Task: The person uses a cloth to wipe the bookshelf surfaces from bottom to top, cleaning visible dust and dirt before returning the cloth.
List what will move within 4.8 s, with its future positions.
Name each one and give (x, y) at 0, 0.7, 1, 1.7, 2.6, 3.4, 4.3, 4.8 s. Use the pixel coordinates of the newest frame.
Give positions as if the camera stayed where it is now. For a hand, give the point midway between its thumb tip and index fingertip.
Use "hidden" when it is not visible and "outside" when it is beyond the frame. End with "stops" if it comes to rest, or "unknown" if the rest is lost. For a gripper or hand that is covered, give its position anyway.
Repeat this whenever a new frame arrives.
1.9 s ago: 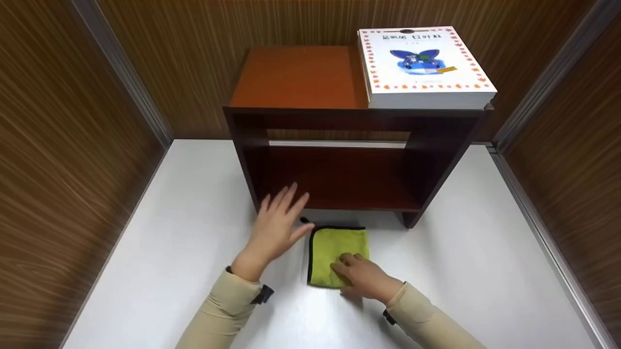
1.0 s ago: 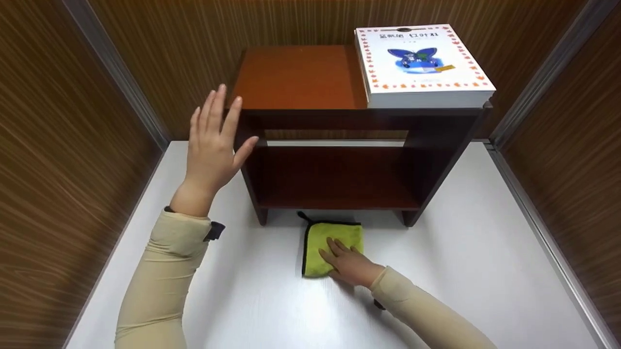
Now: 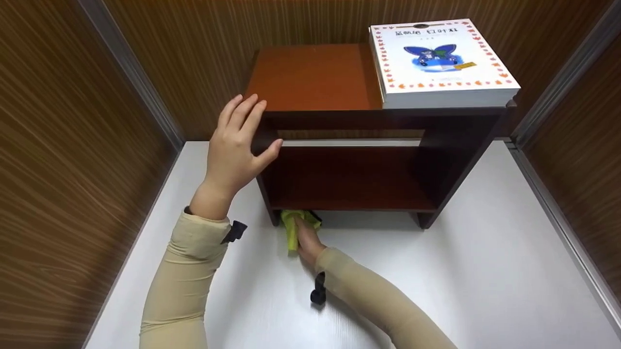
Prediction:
green cleaning cloth with black trim: (294, 227) (291, 224) (281, 224) (290, 227) (283, 221) (287, 227) stops
right hand: (295, 215) (293, 207) (284, 207) (284, 232) (281, 215) (287, 234) (285, 216) (287, 233)

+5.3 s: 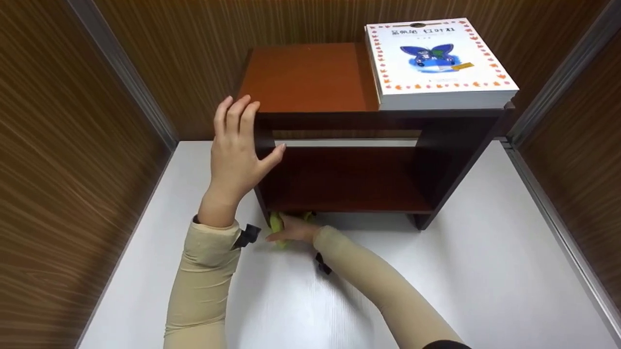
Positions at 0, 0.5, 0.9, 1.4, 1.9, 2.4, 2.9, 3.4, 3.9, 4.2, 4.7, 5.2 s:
right hand: (277, 220) (277, 228) (277, 235) (276, 229) (274, 213) (275, 216) (277, 240) (273, 236) (274, 217) (274, 212) (277, 236) (276, 217)

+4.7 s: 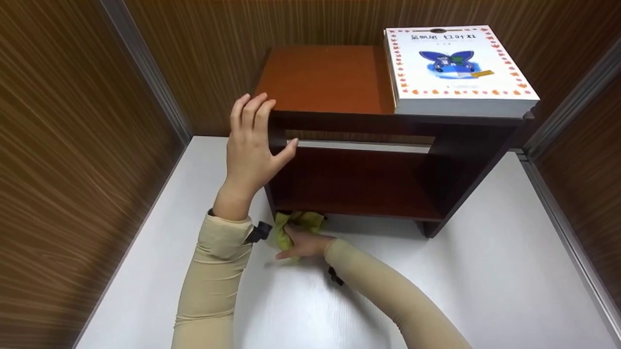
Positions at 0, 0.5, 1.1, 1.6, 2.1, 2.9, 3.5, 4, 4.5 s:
green cleaning cloth with black trim: (291, 225) (286, 223) (285, 225) (291, 225) (284, 226) (338, 240) (347, 249) (355, 241) (360, 237)
right hand: (285, 234) (285, 216) (284, 218) (284, 235) (285, 226) (335, 253) (469, 102) stops

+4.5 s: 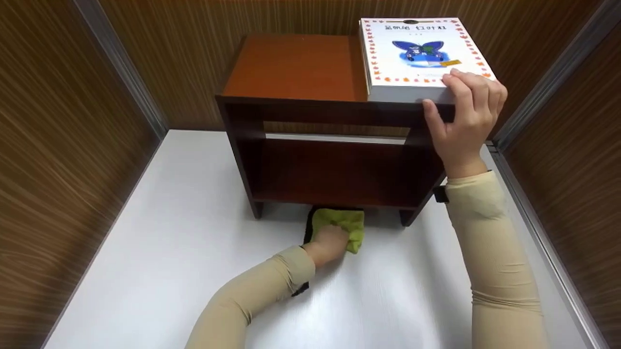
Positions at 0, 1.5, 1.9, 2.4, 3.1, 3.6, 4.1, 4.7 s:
green cleaning cloth with black trim: (339, 226) (407, 220) (402, 219) (393, 219) (393, 219) (393, 218) stops
left hand: (344, 240) (414, 218) (410, 221) (413, 227) (411, 233) (413, 227) (411, 216) (408, 221)

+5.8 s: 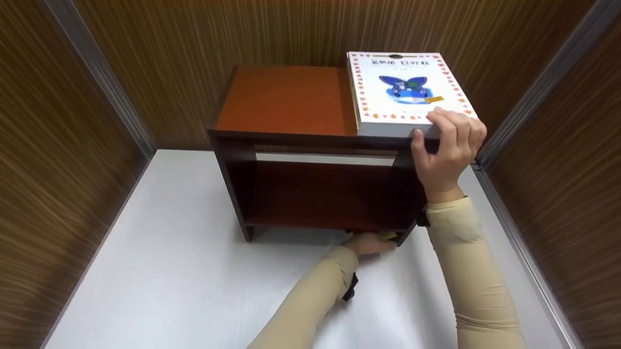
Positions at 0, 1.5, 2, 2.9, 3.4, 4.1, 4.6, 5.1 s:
left hand: (399, 237) (404, 243) (402, 241) (397, 239) (401, 242) (401, 239) (401, 245) (400, 253)

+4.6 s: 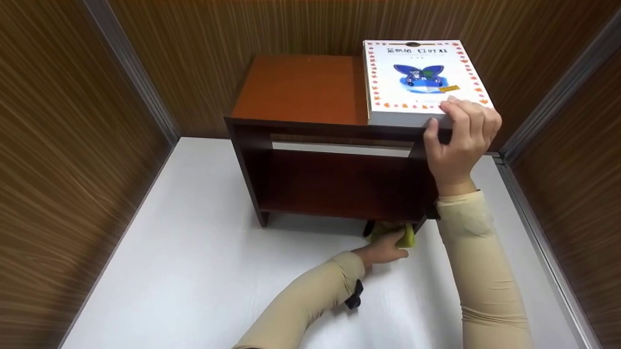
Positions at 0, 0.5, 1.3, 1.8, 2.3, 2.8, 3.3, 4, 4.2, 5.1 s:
green cleaning cloth with black trim: (397, 234) (396, 237) (398, 232) (361, 249) (289, 173) (291, 197) (291, 194) (296, 166) (295, 167) (294, 194)
left hand: (414, 236) (412, 244) (404, 236) (362, 226) (311, 188) (305, 196) (310, 187) (314, 161) (313, 161) (313, 188)

